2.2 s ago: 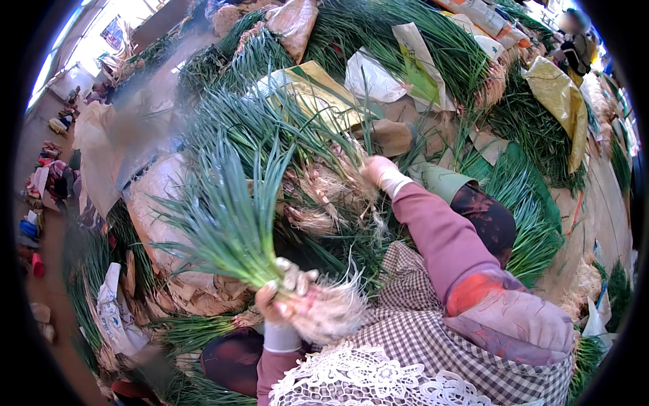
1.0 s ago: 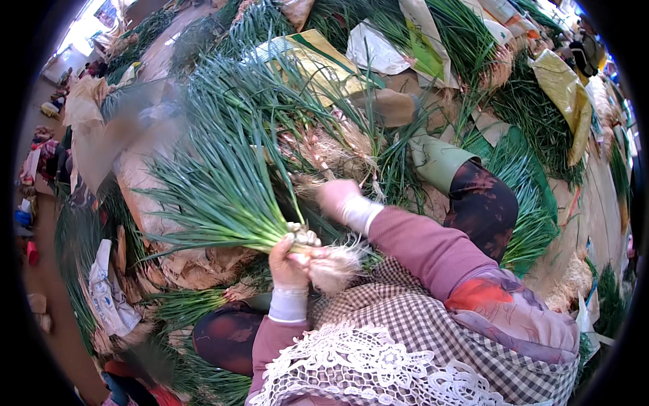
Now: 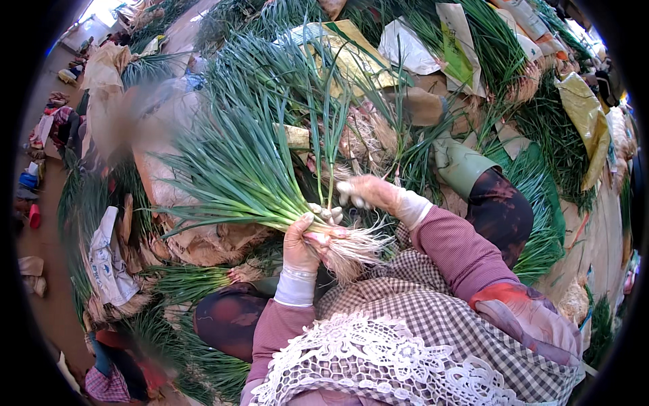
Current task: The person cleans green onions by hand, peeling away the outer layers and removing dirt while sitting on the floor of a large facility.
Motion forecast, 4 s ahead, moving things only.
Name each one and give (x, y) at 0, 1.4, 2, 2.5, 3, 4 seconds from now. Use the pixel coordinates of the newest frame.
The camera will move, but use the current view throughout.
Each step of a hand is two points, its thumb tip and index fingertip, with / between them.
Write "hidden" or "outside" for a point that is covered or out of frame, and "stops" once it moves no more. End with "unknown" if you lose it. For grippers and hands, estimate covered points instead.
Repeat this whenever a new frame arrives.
large bunch of green onions: (272, 203) (275, 201) (284, 205) (265, 197) (278, 184) (234, 211)
thin green onion: (399, 147) (399, 145) (329, 158) (483, 109) (529, 226) hidden
left hand: (308, 217)/(317, 208) (300, 220)/(308, 215) (315, 217)/(325, 210) (288, 209)/(300, 200) (273, 204)/(303, 183) (260, 223)/(274, 208)
right hand: (340, 186)/(341, 202) (390, 166)/(394, 175) (326, 202)/(330, 209) (491, 124)/(474, 131) (517, 233)/(519, 238) (360, 117)/(354, 124)

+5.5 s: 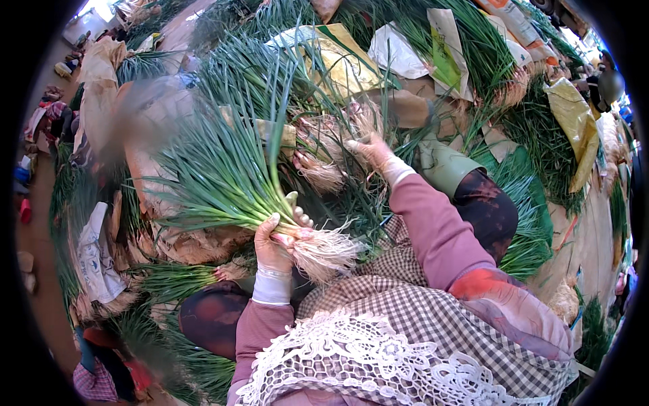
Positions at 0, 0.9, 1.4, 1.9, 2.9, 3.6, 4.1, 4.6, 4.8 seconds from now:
large bunch of green onions: (253, 205) (241, 201) (246, 200) (248, 207) (232, 200) (253, 211) (253, 204) (244, 200) (243, 199)
single green onion: hidden (327, 87) (298, 159) (296, 165) hidden hidden hidden hidden hidden
single green onion: hidden hidden hidden hidden (333, 96) (290, 160) (289, 161) (261, 139) (255, 144)
left hand: (272, 219)/(293, 197) (259, 216)/(282, 192) (272, 213)/(284, 196) (274, 220)/(288, 208) (247, 214)/(265, 196) (279, 219)/(298, 207) (270, 220)/(288, 204) (254, 215)/(279, 194) (259, 212)/(279, 190)
right hand: (347, 148)/(356, 144) (338, 118)/(346, 112) (316, 212)/(317, 206) (299, 184)/(305, 191) (347, 136)/(358, 123) (327, 168)/(314, 186) (347, 192)/(353, 190) (343, 100)/(351, 94) (324, 132)/(330, 129)

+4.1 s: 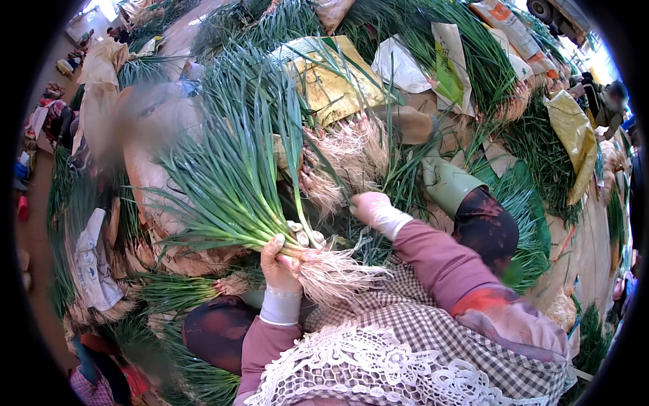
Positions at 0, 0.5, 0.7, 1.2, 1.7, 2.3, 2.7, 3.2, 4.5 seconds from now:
large bunch of green onions: (259, 223) (249, 220) (247, 218) (249, 221) (231, 224) (243, 223) (246, 222) (255, 226) (245, 220)
single green onion: (295, 181) (267, 157) (260, 161) hidden hidden hidden hidden hidden hidden
single green onion: hidden hidden hidden hidden hidden hidden (334, 128) (302, 177) (280, 184)
left hand: (275, 240)/(294, 224) (259, 236)/(284, 213) (264, 232)/(283, 208) (262, 238)/(286, 211) (238, 240)/(268, 209) (251, 237)/(276, 210) (260, 235)/(278, 207) (272, 239)/(293, 214) (264, 235)/(282, 212)
right hand: (349, 209)/(355, 206) (348, 115)/(355, 109) (329, 149)/(335, 146) (312, 133)/(321, 134) (354, 141)/(356, 139) (358, 134)/(360, 136) (357, 159)/(351, 161) (323, 193)/(317, 211) (330, 163)/(333, 164)

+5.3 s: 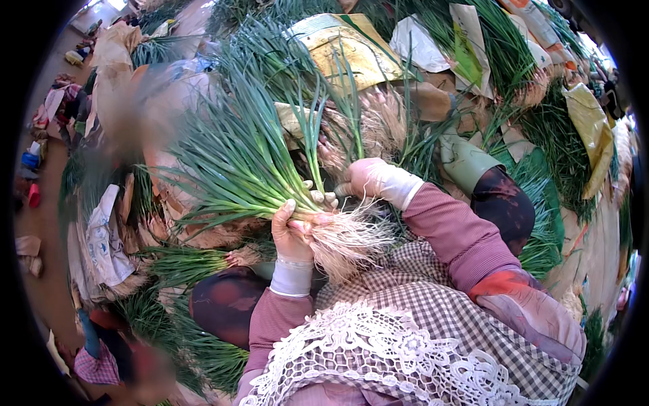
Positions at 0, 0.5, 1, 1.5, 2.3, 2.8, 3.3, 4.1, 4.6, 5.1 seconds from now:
large bunch of green onions: (272, 191) (273, 191) (272, 191) (279, 188) (274, 194) (259, 197) (224, 207) (253, 190) (274, 185) (273, 191)
thin green onion: (357, 132) (360, 121) (566, 167) hidden hidden hidden hidden hidden hidden hidden
single green onion: hidden hidden (364, 149) (364, 149) (317, 163) (302, 146) hidden hidden hidden hidden
loose clump of green onions: hidden hidden hidden hidden hidden hidden (301, 69) (335, 87) stops
single green onion: hidden hidden hidden hidden hidden hidden hidden (346, 79) (292, 138) (305, 153)
left hand: (286, 204)/(309, 182) (283, 205)/(304, 184) (282, 201)/(304, 188) (284, 198)/(308, 179) (288, 207)/(313, 188) (273, 210)/(299, 183) (230, 227)/(254, 177) (268, 208)/(285, 174) (283, 204)/(305, 181) (292, 202)/(311, 199)
right hand: (342, 189)/(352, 181) (360, 95)/(350, 108) (566, 165)/(556, 166) (454, 133)/(445, 133) (366, 195)/(367, 193) (339, 217)/(348, 214) (319, 81)/(319, 84) (373, 107)/(374, 101) (343, 187)/(342, 185) (322, 184)/(329, 182)

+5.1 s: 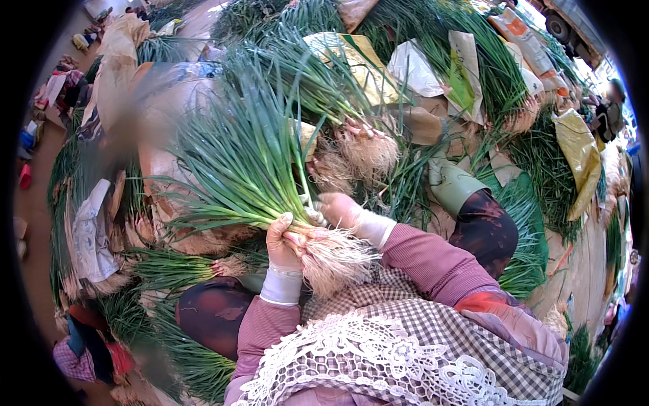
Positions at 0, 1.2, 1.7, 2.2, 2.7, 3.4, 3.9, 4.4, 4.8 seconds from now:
large bunch of green onions: (269, 201) (252, 198) (260, 199) (264, 207) (266, 206) (261, 203) (267, 198) (264, 201) (262, 199)
single green onion: hidden (348, 108) (333, 127) (305, 174) (302, 167) (300, 169) hidden hidden hidden
single green onion: hidden hidden hidden hidden hidden (352, 109) (303, 157) (297, 167) (297, 171)
left hand: (286, 214)/(305, 212) (261, 216)/(288, 185) (276, 214)/(297, 193) (276, 222)/(299, 202) (279, 222)/(299, 208) (281, 219)/(301, 202) (286, 217)/(304, 205) (279, 221)/(298, 204) (278, 216)/(298, 201)
right hand: (315, 199)/(321, 197) (367, 139)/(372, 134) (350, 169)/(352, 160) (335, 208)/(326, 222) (336, 205)/(334, 204) (360, 152)/(360, 152) (309, 182)/(321, 185) (375, 102)/(374, 109) (353, 128)/(360, 129)

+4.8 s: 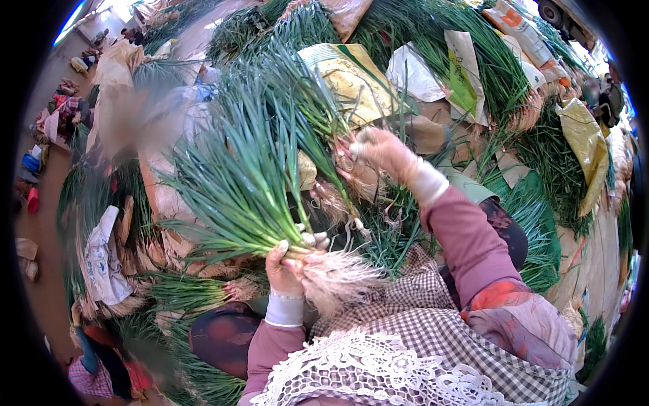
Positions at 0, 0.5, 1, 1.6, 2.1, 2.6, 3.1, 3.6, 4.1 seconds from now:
large bunch of green onions: (264, 228) (277, 233) (280, 231) (255, 214) (276, 222) (250, 238) (279, 237) (274, 232) (271, 226)
thin green onion: (337, 120) (319, 178) (349, 163) (551, 202) hidden hidden hidden hidden hidden
single green onion: (327, 171) (327, 171) (327, 171) (327, 171) (327, 171) (333, 179) (307, 203) hidden hidden
single green onion: hidden hidden hidden hidden hidden hidden hidden (315, 144) (300, 187)
left hand: (280, 245)/(300, 228) (291, 243)/(310, 233) (288, 244)/(307, 231) (254, 231)/(284, 218) (283, 235)/(306, 219) (258, 255)/(283, 229) (295, 251)/(316, 237) (289, 249)/(311, 225) (279, 244)/(300, 235)
right hand: (351, 149)/(358, 149) (308, 199)/(312, 209) (368, 190)/(373, 173) (547, 210)/(538, 205) (513, 175)/(508, 171) (357, 229)/(363, 217) (324, 223)/(322, 223) (332, 173)/(340, 165) (326, 230)/(315, 233)

